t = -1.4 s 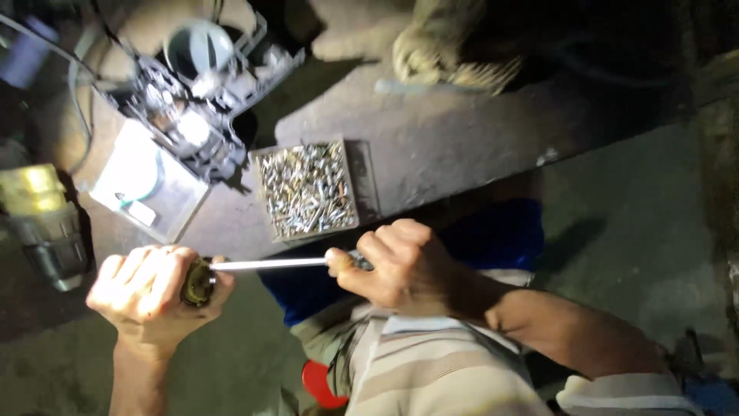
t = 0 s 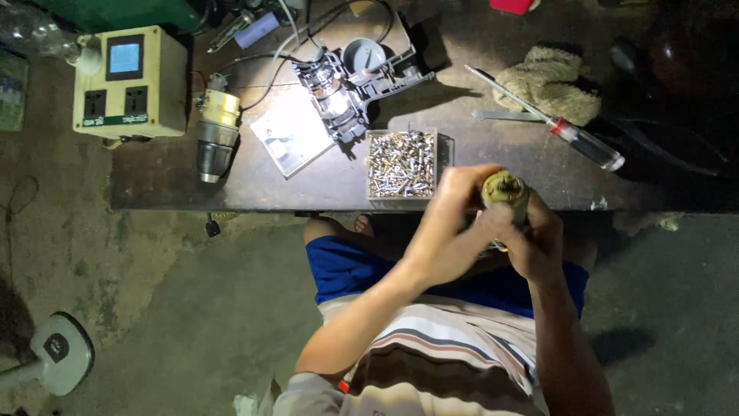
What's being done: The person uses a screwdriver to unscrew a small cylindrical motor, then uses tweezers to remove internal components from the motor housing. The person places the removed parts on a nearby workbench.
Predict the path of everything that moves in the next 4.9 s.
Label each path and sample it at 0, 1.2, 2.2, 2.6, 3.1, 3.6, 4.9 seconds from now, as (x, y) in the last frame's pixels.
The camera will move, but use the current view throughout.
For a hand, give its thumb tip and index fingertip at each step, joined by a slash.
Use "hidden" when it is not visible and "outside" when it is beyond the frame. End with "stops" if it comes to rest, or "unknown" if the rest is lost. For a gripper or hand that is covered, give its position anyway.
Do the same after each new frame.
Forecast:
silver cylindrical motor with wires: (505, 201) (503, 187) (502, 186) (503, 188) (501, 186) (496, 186) (372, 237)
clear plastic box of screws: (402, 164) (402, 164) (408, 170) (407, 172) (412, 176) (395, 186) (131, 186)
clear box lid with teal label: (293, 133) (294, 129) (406, 162) (404, 164) (411, 167) (392, 177) (127, 186)
left hand: (495, 206)/(492, 170) (316, 164)/(282, 119) (393, 209)/(416, 141) (388, 213)/(407, 160) (398, 220)/(409, 158) (395, 226)/(389, 172) (353, 241)/(379, 208)
right hand: (485, 216)/(491, 195) (501, 182)/(488, 193) (496, 187)/(485, 187) (498, 189)/(487, 189) (496, 190)/(486, 188) (490, 190)/(481, 192) (379, 246)/(378, 214)

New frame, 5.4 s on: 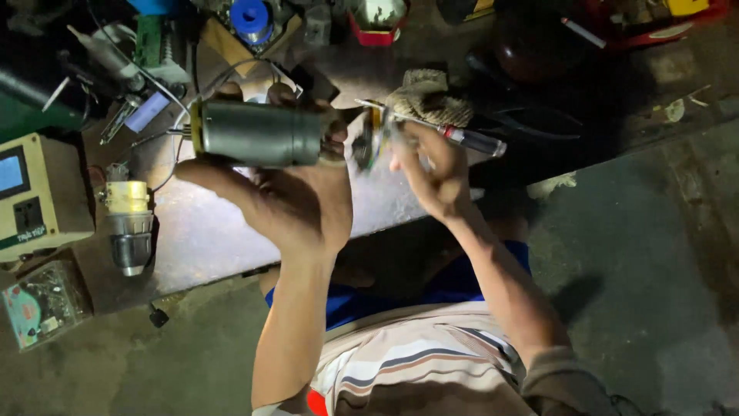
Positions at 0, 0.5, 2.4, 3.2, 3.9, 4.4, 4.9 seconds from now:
silver cylindrical motor with wires: (260, 134) (327, 156) (341, 156) stops
cream drill gearbox with black chuck: (129, 225) (129, 225) (228, 254) (271, 242) (285, 236) stops
metal tweezers: (403, 131) (403, 131) (403, 131) (403, 131) (422, 140) (434, 146) (356, 217)
white cigarette: (583, 31) (583, 31) (427, 304) hidden hidden hidden hidden
left hand: (193, 178)/(239, 93) (314, 155)/(305, 154) (245, 266)/(210, 245) (289, 256)/(265, 224) (305, 258)/(281, 214) (303, 253)/(279, 214) (309, 240)/(279, 216)
right hand: (392, 154)/(391, 134) (382, 87)/(396, 42) (418, 320)/(383, 330) (381, 255)/(378, 239) (397, 137)/(410, 139) (438, 179)/(441, 146) (389, 213)/(376, 210)

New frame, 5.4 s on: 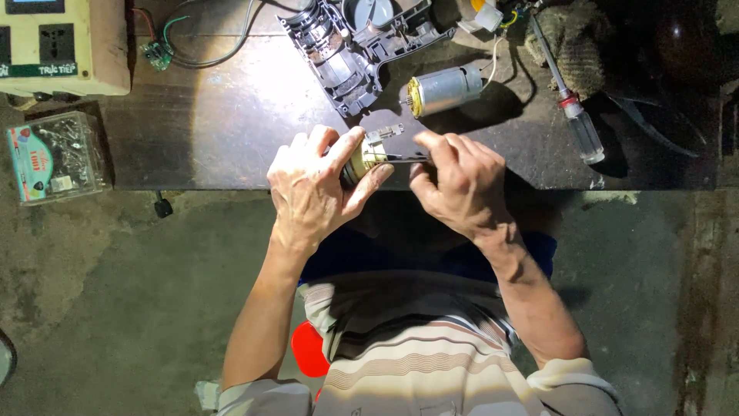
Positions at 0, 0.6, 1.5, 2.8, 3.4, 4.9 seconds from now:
cream drill gearbox with black chuck: (364, 159) (365, 160) (363, 160) (367, 173) (285, 138) (291, 154)
metal tweezers: (410, 159) (416, 161) (391, 160) (414, 148) (369, 161) (376, 165)
left hand: (386, 168)/(362, 135) (390, 167)/(362, 137) (389, 169)/(362, 137) (384, 186)/(363, 149) (308, 149)/(272, 118) (311, 178)/(273, 131)
right hand: (422, 161)/(413, 142) (427, 167)/(413, 139) (392, 164)/(393, 154) (400, 152)/(404, 131) (350, 158)/(353, 123) (356, 157)/(370, 133)

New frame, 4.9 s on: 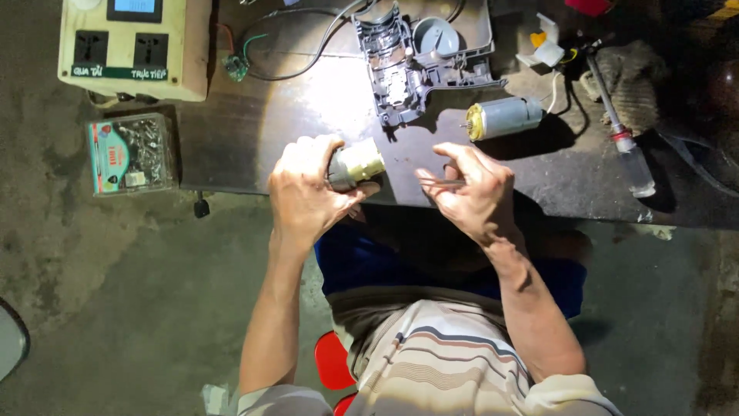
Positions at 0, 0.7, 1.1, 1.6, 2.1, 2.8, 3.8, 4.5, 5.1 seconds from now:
cream drill gearbox with black chuck: (353, 164) (347, 187) (346, 222) (371, 215) (372, 216) (363, 211) (371, 217) (356, 203) (362, 158)
metal tweezers: (441, 180) (443, 176) (444, 166) (426, 191) (395, 208) (400, 185) (387, 191) (467, 173) (429, 154)
left hand: (368, 188)/(341, 141) (377, 209)/(351, 163) (378, 233)/(353, 199) (402, 218)/(370, 193) (404, 217)/(372, 194) (389, 220)/(370, 192) (399, 216)/(373, 195) (379, 209)/(364, 189) (395, 164)/(354, 140)
right hand: (416, 172)/(433, 150) (421, 168)/(431, 156) (436, 165)/(433, 154) (436, 197)/(432, 186) (412, 216)/(401, 205) (412, 187)/(414, 181) (394, 195)/(400, 191) (455, 212)/(455, 165) (436, 171)/(436, 156)

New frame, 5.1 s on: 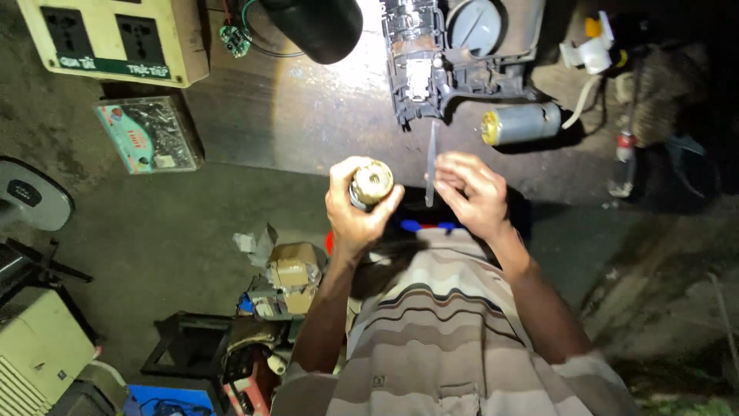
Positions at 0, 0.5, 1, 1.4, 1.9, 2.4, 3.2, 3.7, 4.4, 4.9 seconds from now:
cream drill gearbox with black chuck: (371, 184) (353, 186) (352, 193) (358, 189) (362, 184) (364, 191) (360, 182) (359, 184) (369, 203) (365, 199)
metal tweezers: (432, 163) (412, 160) (458, 172) (444, 186) (436, 190) (415, 193) (404, 220) (400, 221) (447, 201) (445, 206)
left hand: (399, 190)/(365, 165) (388, 187)/(349, 163) (387, 196)/(354, 167) (391, 181)/(361, 162) (392, 173)/(365, 158) (386, 178)/(367, 167) (376, 175)/(371, 171) (383, 179)/(371, 180) (396, 207)/(377, 183) (402, 211)/(380, 178)
right hand: (436, 180)/(438, 168) (424, 175)/(404, 168) (441, 170)/(438, 161) (410, 189)/(426, 181) (410, 188)/(431, 185) (389, 187)/(403, 186) (374, 201)/(372, 206) (384, 210)/(376, 209) (402, 206)/(435, 194) (396, 209)/(423, 200)

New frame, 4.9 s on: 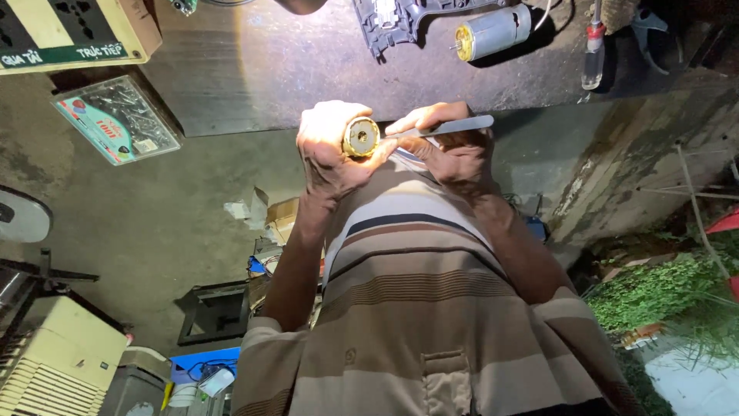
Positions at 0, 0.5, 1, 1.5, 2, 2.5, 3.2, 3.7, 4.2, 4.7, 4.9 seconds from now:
metal tweezers: (439, 128) (433, 128) (431, 127) (431, 128) (428, 129) (424, 140) (425, 153) (420, 145) (424, 118) (428, 108) (431, 106)
left hand: (396, 141)/(370, 114) (391, 142)/(370, 116) (391, 138)/(370, 115) (390, 137)/(370, 114) (387, 141)/(371, 115) (381, 137)/(371, 126) (381, 137)/(368, 133) (390, 149)/(374, 140) (386, 152)/(376, 140) (385, 167)/(374, 151) (390, 170)/(380, 149)
right hand: (395, 141)/(418, 128) (389, 137)/(415, 130) (386, 138)/(413, 131) (383, 138)/(410, 132) (383, 139)/(409, 131) (376, 142)/(394, 142) (377, 144)/(392, 144) (375, 141)/(390, 140) (381, 135)/(397, 131) (384, 133)/(404, 119) (385, 129)/(400, 118)

